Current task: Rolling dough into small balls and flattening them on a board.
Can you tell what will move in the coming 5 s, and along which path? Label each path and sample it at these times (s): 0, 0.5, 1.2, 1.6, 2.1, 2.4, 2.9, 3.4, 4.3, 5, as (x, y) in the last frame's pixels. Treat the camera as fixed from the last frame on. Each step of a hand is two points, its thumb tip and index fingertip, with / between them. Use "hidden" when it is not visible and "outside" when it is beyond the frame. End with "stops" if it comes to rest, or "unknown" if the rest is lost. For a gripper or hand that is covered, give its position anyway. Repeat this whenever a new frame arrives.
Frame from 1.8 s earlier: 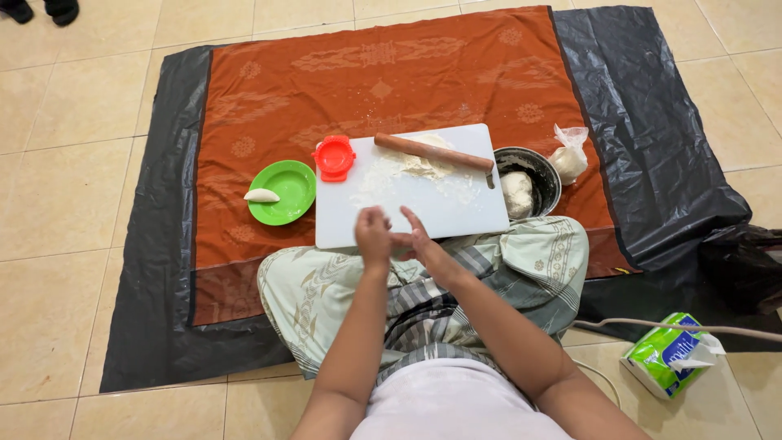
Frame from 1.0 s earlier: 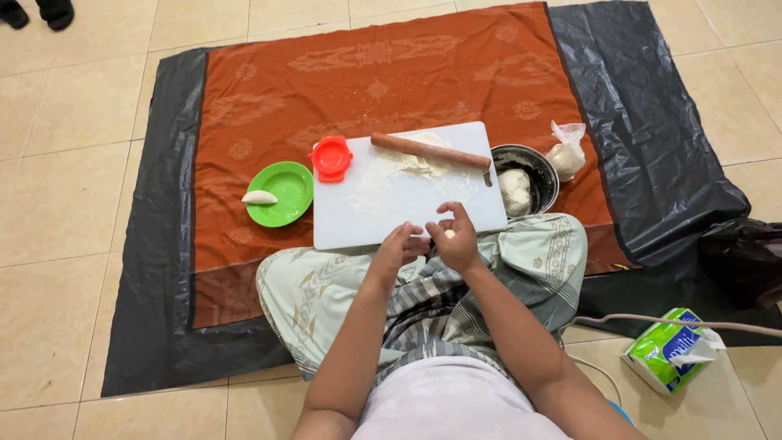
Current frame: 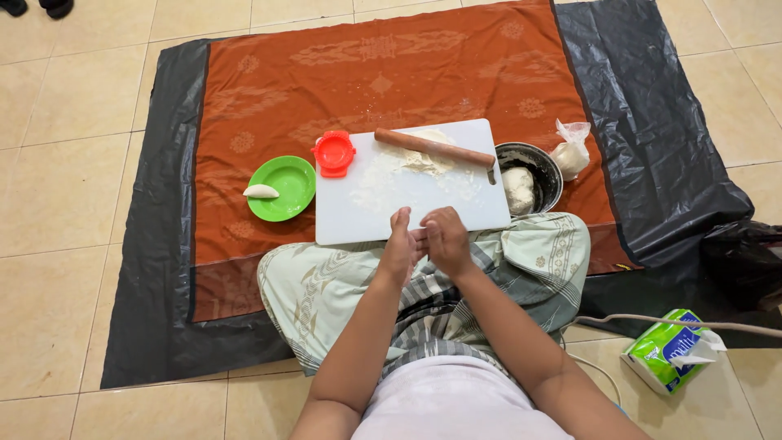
small white dough ball: (447, 234) (445, 236) (389, 234) (409, 235) (434, 236) (450, 236) (385, 220) (388, 222) (395, 226) (438, 234)
left hand: (402, 206)/(407, 205) (411, 214)/(431, 218) (372, 215)/(386, 223) (403, 211)/(413, 213) (437, 239)/(439, 218) (410, 225)/(413, 219) (394, 206)/(394, 215) (410, 211)/(410, 214) (380, 211)/(394, 216) (412, 218)/(422, 209)
right hand: (429, 221)/(420, 226) (440, 227)/(441, 230) (423, 241)/(403, 242) (420, 232)/(414, 234) (441, 212)/(446, 225) (424, 229)/(442, 236) (420, 236)/(403, 215) (432, 231)/(422, 239) (438, 227)/(417, 211) (432, 221)/(436, 227)

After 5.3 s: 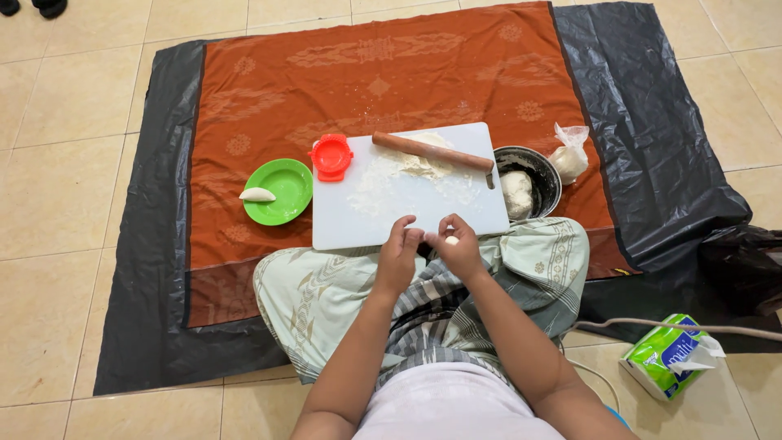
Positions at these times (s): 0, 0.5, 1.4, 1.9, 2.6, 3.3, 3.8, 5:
small white dough ball: (452, 241) (382, 233) (454, 234) (398, 232) (451, 240) (399, 244) (461, 242) hidden
left hand: (417, 232)/(417, 219) (387, 215)/(393, 221) (413, 220)/(420, 216) (386, 214)/(400, 226) (397, 221)/(413, 223) (392, 220)/(401, 242) (414, 233)/(428, 234) (411, 224)/(422, 213)
right hand: (423, 239)/(443, 231) (438, 236)/(414, 218) (433, 223)/(443, 250) (439, 231)/(422, 224) (428, 232)/(441, 224) (425, 245)/(415, 230) (441, 228)/(450, 232) (443, 233)/(433, 229)

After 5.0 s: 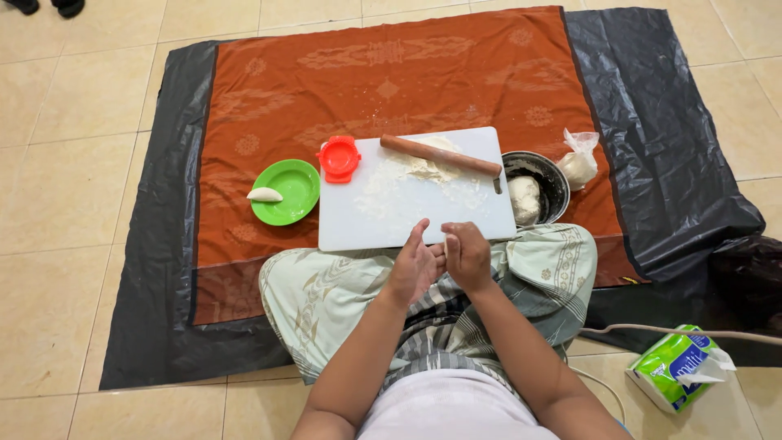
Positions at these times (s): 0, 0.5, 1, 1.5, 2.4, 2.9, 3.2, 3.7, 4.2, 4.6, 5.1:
small white dough ball: hidden (472, 240) hidden hidden (397, 238) hidden hidden hidden hidden hidden hidden
left hand: (417, 225)/(428, 214) (433, 238)/(436, 234) (388, 224)/(400, 241) (427, 231)/(424, 221) (409, 218)/(413, 240) (421, 205)/(427, 203) (427, 204)/(440, 214) (405, 200)/(414, 209) (410, 211)/(428, 223) (412, 214)/(412, 212) (446, 229)/(445, 222)
right hand: (449, 234)/(439, 231) (458, 223)/(460, 239) (438, 248)/(414, 232) (438, 237)/(428, 237) (445, 245)/(426, 240) (442, 220)/(437, 222) (441, 216)/(448, 214) (435, 217)/(423, 200) (426, 226)/(419, 215) (436, 213)/(437, 226) (460, 214)/(457, 210)

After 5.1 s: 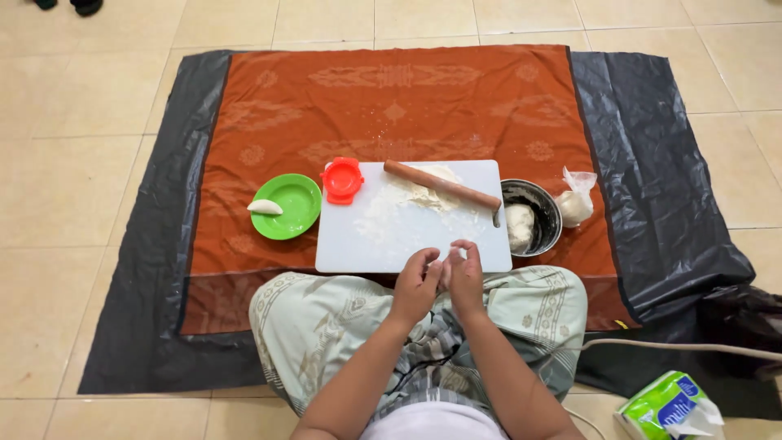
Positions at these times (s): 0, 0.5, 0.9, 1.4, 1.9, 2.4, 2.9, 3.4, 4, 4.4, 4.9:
small white dough ball: hidden (407, 253) (435, 265) (473, 280) (468, 279) (463, 277) (458, 276) (458, 274) (458, 271) (458, 269) (410, 261)
left hand: (441, 264)/(441, 255) (398, 227)/(409, 250) (429, 250)/(429, 249) (423, 266)/(426, 269) (408, 242)/(414, 259) (413, 248)/(421, 249) (413, 264)/(421, 265) (398, 248)/(405, 263) (403, 249)/(413, 246) (409, 255)/(420, 257) (401, 240)/(413, 255)
right hand: (457, 249)/(454, 244) (437, 275)/(424, 272) (436, 275)/(431, 279) (448, 267)/(464, 282) (447, 292)/(435, 250) (431, 285)/(419, 266) (436, 264)/(448, 261) (421, 286)/(414, 270) (430, 266)/(422, 269) (441, 252)/(447, 257) (454, 287)/(435, 256)

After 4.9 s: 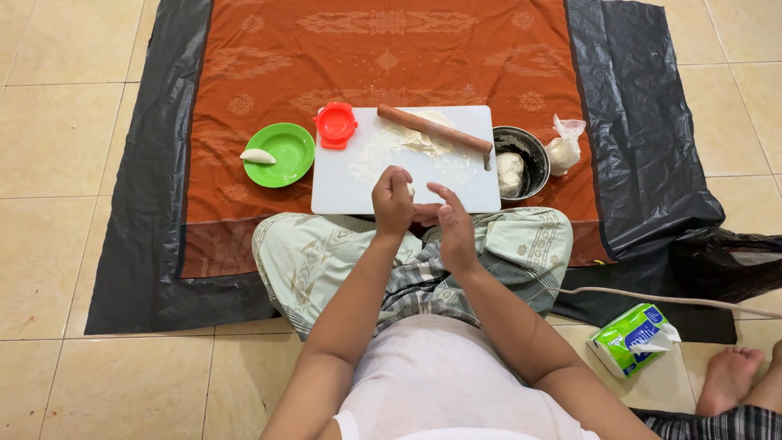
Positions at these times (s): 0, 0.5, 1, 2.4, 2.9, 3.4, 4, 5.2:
small white dough ball: (408, 191) (425, 195) (433, 200) (436, 208) (407, 204) hidden hidden (453, 209)
left hand: (399, 171)/(410, 185) (399, 176)/(411, 168) (407, 183)/(413, 181) (394, 190)/(406, 193) (394, 184)/(411, 196) (399, 181)/(415, 177) (429, 189)/(426, 177) (416, 191)/(425, 196)
right hand: (450, 205)/(431, 184) (434, 192)/(414, 178) (453, 177)/(438, 176) (438, 190)/(438, 186) (428, 207)/(414, 204) (428, 190)/(425, 204) (444, 185)/(434, 170) (426, 200)/(440, 210)

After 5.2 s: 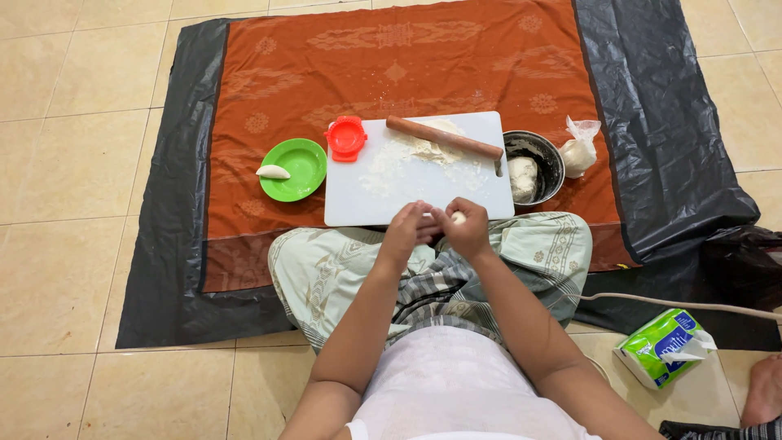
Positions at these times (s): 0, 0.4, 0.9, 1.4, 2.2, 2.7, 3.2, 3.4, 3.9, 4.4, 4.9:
small white dough ball: (458, 218) (439, 218) (415, 219) (460, 218) (420, 223) (462, 220) (393, 221) (410, 224) (448, 230) (411, 211) hidden
left hand: (420, 201)/(431, 207) (442, 215)/(428, 193) (401, 193)/(414, 206) (415, 207)/(426, 206) (410, 200)/(422, 208) (418, 210)/(428, 213) (375, 201)/(391, 216) (393, 203)/(404, 223) (416, 217)/(425, 222) (401, 185)/(410, 198) (416, 181)/(409, 185)
right hand: (431, 210)/(446, 219) (452, 200)/(444, 194) (438, 216)/(433, 196) (437, 209)/(454, 204) (428, 232)/(415, 203) (441, 207)/(453, 202) (417, 235)/(413, 220) (416, 231)/(411, 212) (449, 205)/(444, 212) (439, 211)/(428, 201) (434, 185)/(426, 186)

